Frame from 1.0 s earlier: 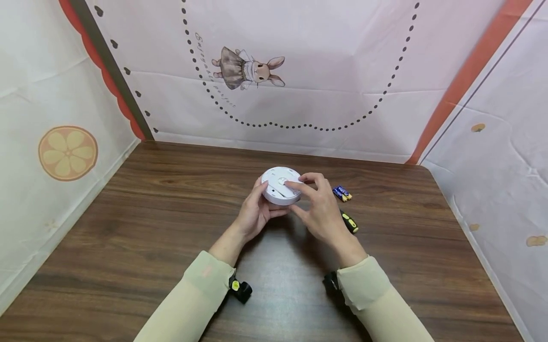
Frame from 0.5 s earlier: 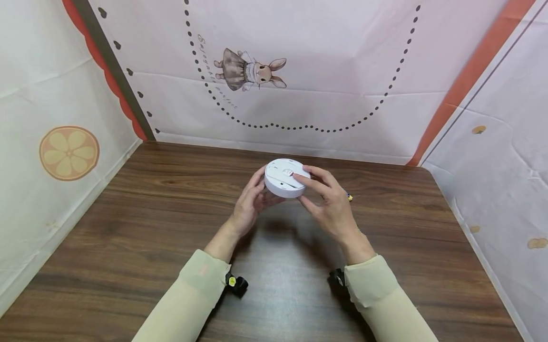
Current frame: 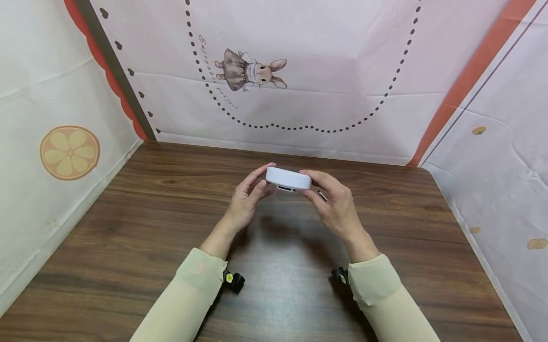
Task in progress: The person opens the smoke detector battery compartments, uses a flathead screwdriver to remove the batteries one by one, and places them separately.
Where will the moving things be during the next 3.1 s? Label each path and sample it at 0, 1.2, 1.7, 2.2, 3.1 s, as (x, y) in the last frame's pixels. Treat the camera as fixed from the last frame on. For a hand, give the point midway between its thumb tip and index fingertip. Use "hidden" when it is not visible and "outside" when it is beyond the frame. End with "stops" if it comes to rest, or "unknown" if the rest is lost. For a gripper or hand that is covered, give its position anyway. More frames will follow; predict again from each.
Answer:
white round smoke detector: (288, 180) (290, 191) (290, 197) (291, 204) (291, 205)
left hand: (266, 173) (270, 183) (274, 190) (275, 198) (275, 200)
right hand: (298, 184) (299, 183) (301, 192) (300, 199) (301, 201)

